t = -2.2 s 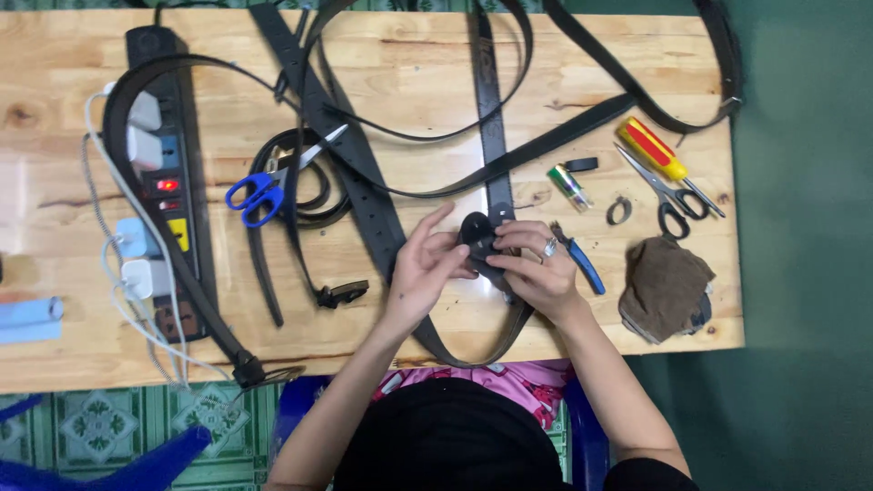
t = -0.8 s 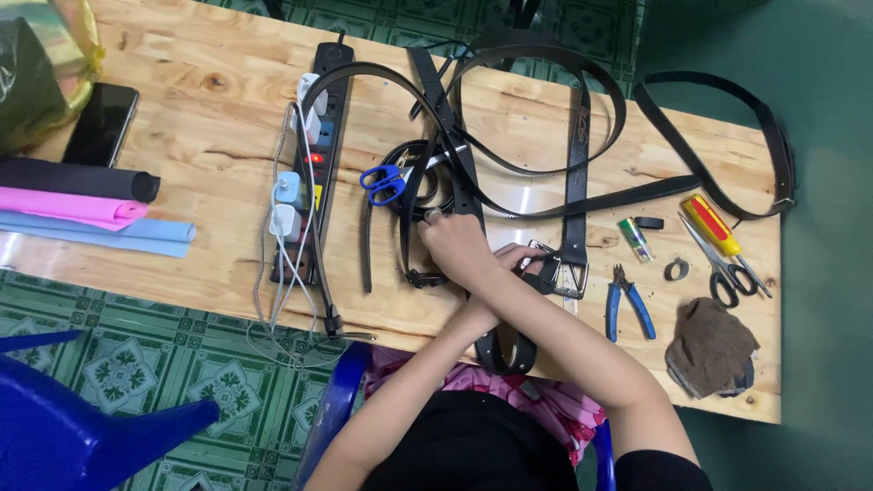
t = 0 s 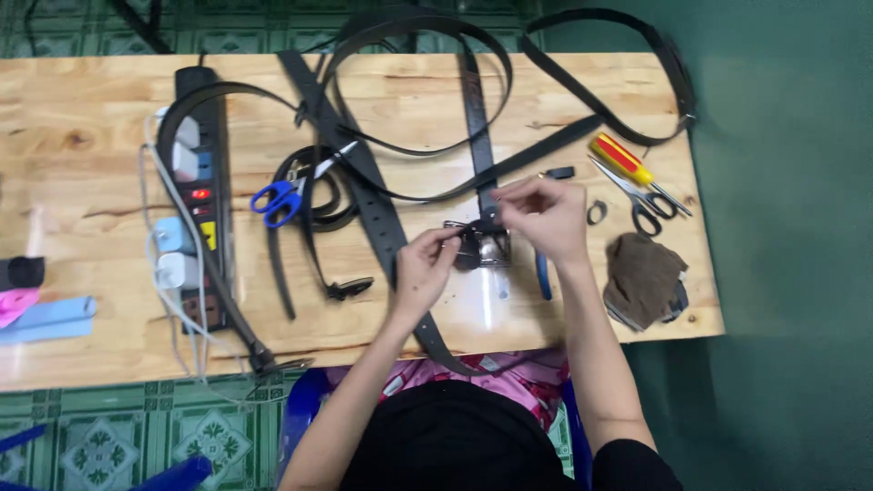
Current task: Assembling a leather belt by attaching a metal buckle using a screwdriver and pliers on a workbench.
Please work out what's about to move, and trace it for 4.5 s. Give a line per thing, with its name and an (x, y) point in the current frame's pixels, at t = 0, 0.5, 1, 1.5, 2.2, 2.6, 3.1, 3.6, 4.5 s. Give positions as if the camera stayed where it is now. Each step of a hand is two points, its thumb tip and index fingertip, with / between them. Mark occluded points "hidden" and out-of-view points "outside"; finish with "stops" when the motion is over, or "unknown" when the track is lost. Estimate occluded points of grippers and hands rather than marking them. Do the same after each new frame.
metal buckle with black leather tab: (467, 240) (505, 178) (503, 174) (491, 173) (491, 185) (488, 175) (493, 173) (522, 164) (525, 160)
left hand: (455, 240)/(459, 228) (489, 174)/(491, 168) (496, 182)/(488, 162) (489, 183)/(476, 159) (495, 194)/(481, 164) (492, 193)/(478, 161) (493, 198)/(459, 153) (508, 410)/(516, 360) (495, 231)/(487, 178)
right hand: (493, 206)/(499, 199) (526, 174)/(529, 160) (517, 192)/(515, 185) (510, 199)/(504, 192) (499, 202)/(503, 185) (502, 192)/(505, 179) (507, 190)/(508, 178) (529, 174)/(530, 170) (535, 172)/(539, 159)

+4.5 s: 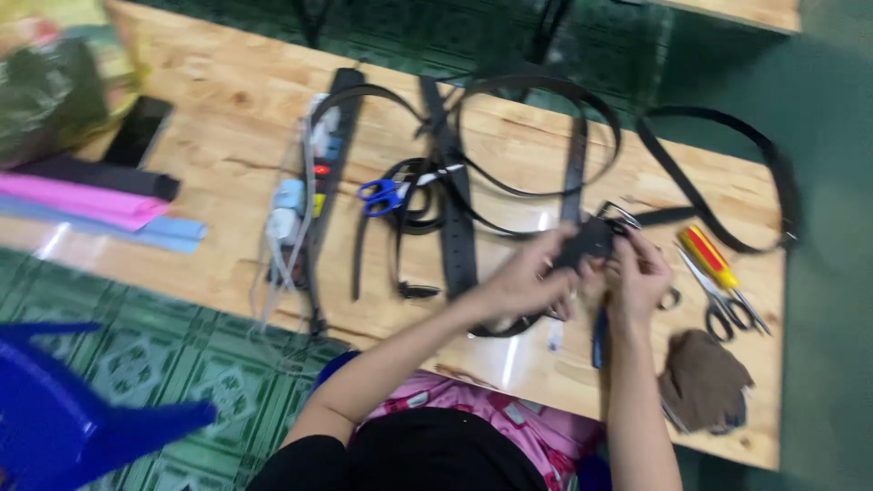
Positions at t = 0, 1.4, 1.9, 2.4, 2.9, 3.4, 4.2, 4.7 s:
metal buckle with black leather tab: (614, 225) (622, 248) (640, 244) (630, 240) (623, 244) (624, 246) (615, 236) (614, 241)
left hand: (574, 277)/(580, 228) (578, 247)/(586, 240) (580, 251)/(587, 245) (586, 267)/(588, 247) (585, 270)/(590, 256) (585, 271)/(590, 259) (575, 253)/(582, 247) (574, 254)/(581, 248)
right hand: (621, 238)/(629, 228) (627, 240)/(634, 227) (639, 235)/(651, 225) (619, 235)/(625, 234) (620, 242)/(617, 245) (626, 252)/(608, 257) (617, 244)/(635, 233) (623, 253)/(656, 226)

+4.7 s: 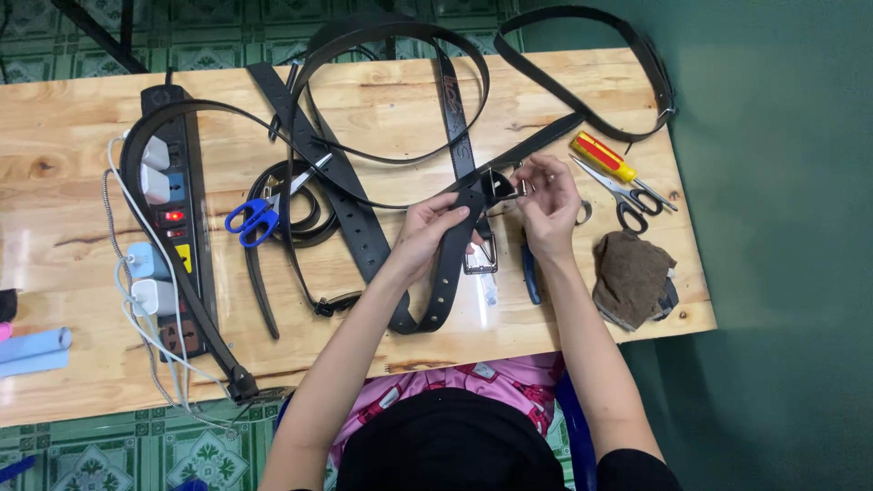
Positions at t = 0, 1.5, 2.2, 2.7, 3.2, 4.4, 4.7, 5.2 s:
left hand: (470, 212)/(476, 202) (469, 217)/(477, 211) (466, 217)/(475, 210) (465, 211)/(471, 202) (457, 208)/(465, 194) (448, 204)/(459, 187) (448, 205)/(460, 192) (447, 207)/(462, 194)
right hand: (517, 193)/(536, 156) (507, 187)/(524, 177) (500, 189)/(508, 179) (510, 183)/(528, 172) (490, 193)/(506, 170) (482, 202)/(501, 174) (477, 206)/(503, 171) (474, 206)/(488, 179)

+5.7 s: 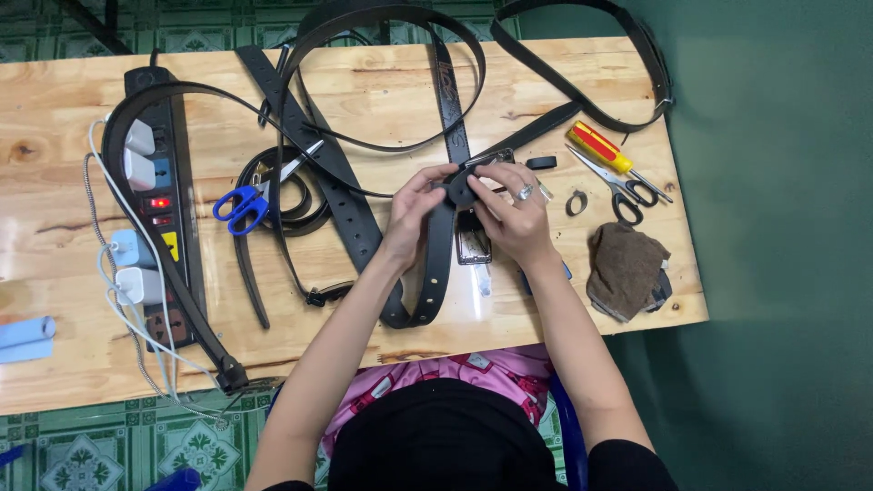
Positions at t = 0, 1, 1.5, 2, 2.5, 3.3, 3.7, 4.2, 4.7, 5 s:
metal buckle with black leather tab: (473, 179) (488, 171) (506, 163) (492, 173) (488, 177) (488, 177) (479, 185) (481, 186) (483, 178) (487, 179)
left hand: (441, 194)/(451, 162) (463, 199)/(455, 175) (462, 214)/(464, 178) (469, 202)/(469, 189) (466, 200)/(463, 186) (465, 199)/(459, 178) stops
right hand: (471, 194)/(467, 181) (496, 179)/(509, 150) (521, 161)/(528, 152) (502, 170)/(519, 152) (501, 173)/(520, 145) (503, 169)/(513, 148) (496, 173)/(510, 146) (496, 176)/(507, 149) (475, 193)/(488, 161) (469, 203)/(478, 173)

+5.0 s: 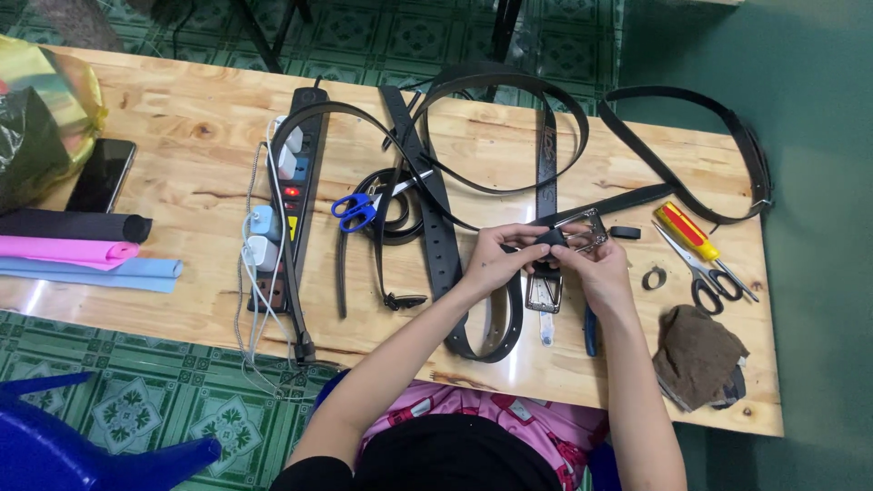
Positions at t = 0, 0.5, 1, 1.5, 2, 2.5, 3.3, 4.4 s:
metal buckle with black leather tab: (576, 233) (577, 233) (614, 224) (618, 222) (612, 217) (584, 224) (575, 229) (569, 227)
left hand: (548, 250)/(545, 230) (550, 253)/(548, 228) (543, 288)/(565, 240) (560, 278)/(557, 256) (549, 242)/(537, 234) (542, 237)/(546, 232) (545, 242)/(546, 237) (539, 241)/(540, 228)
right hand: (553, 251)/(567, 227) (554, 248)/(565, 231) (594, 229)/(607, 213) (576, 239)/(612, 209) (571, 238)/(600, 211) (550, 251)/(575, 215) (546, 258)/(564, 226) (546, 239)/(560, 226)

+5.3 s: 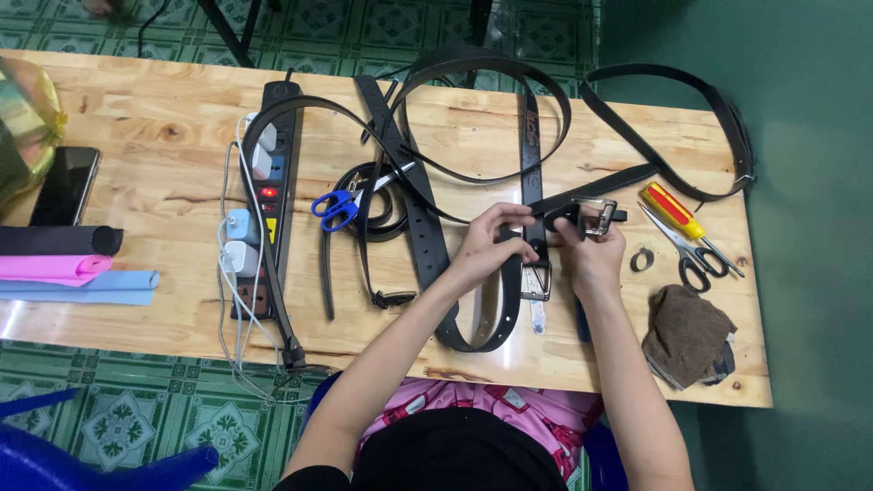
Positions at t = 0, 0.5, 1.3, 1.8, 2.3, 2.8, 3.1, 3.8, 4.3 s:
metal buckle with black leather tab: (584, 218) (607, 219) (575, 220) (577, 223) (577, 225) (567, 223) (565, 219) (567, 224) (568, 226)
left hand: (526, 250)/(529, 214) (538, 253)/(539, 227) (541, 235)/(544, 215) (542, 248)/(545, 222) (542, 252)/(541, 220) (539, 249)/(537, 225) (540, 247)/(540, 219) (540, 259)/(542, 222) (541, 252)/(540, 221)
right hand: (553, 221)/(574, 209) (574, 210)/(592, 205) (551, 232)/(564, 214) (552, 238)/(558, 217) (552, 235)/(558, 219) (555, 234)/(557, 216) (571, 225)/(558, 209) (544, 237)/(558, 214) (548, 233)/(557, 216)

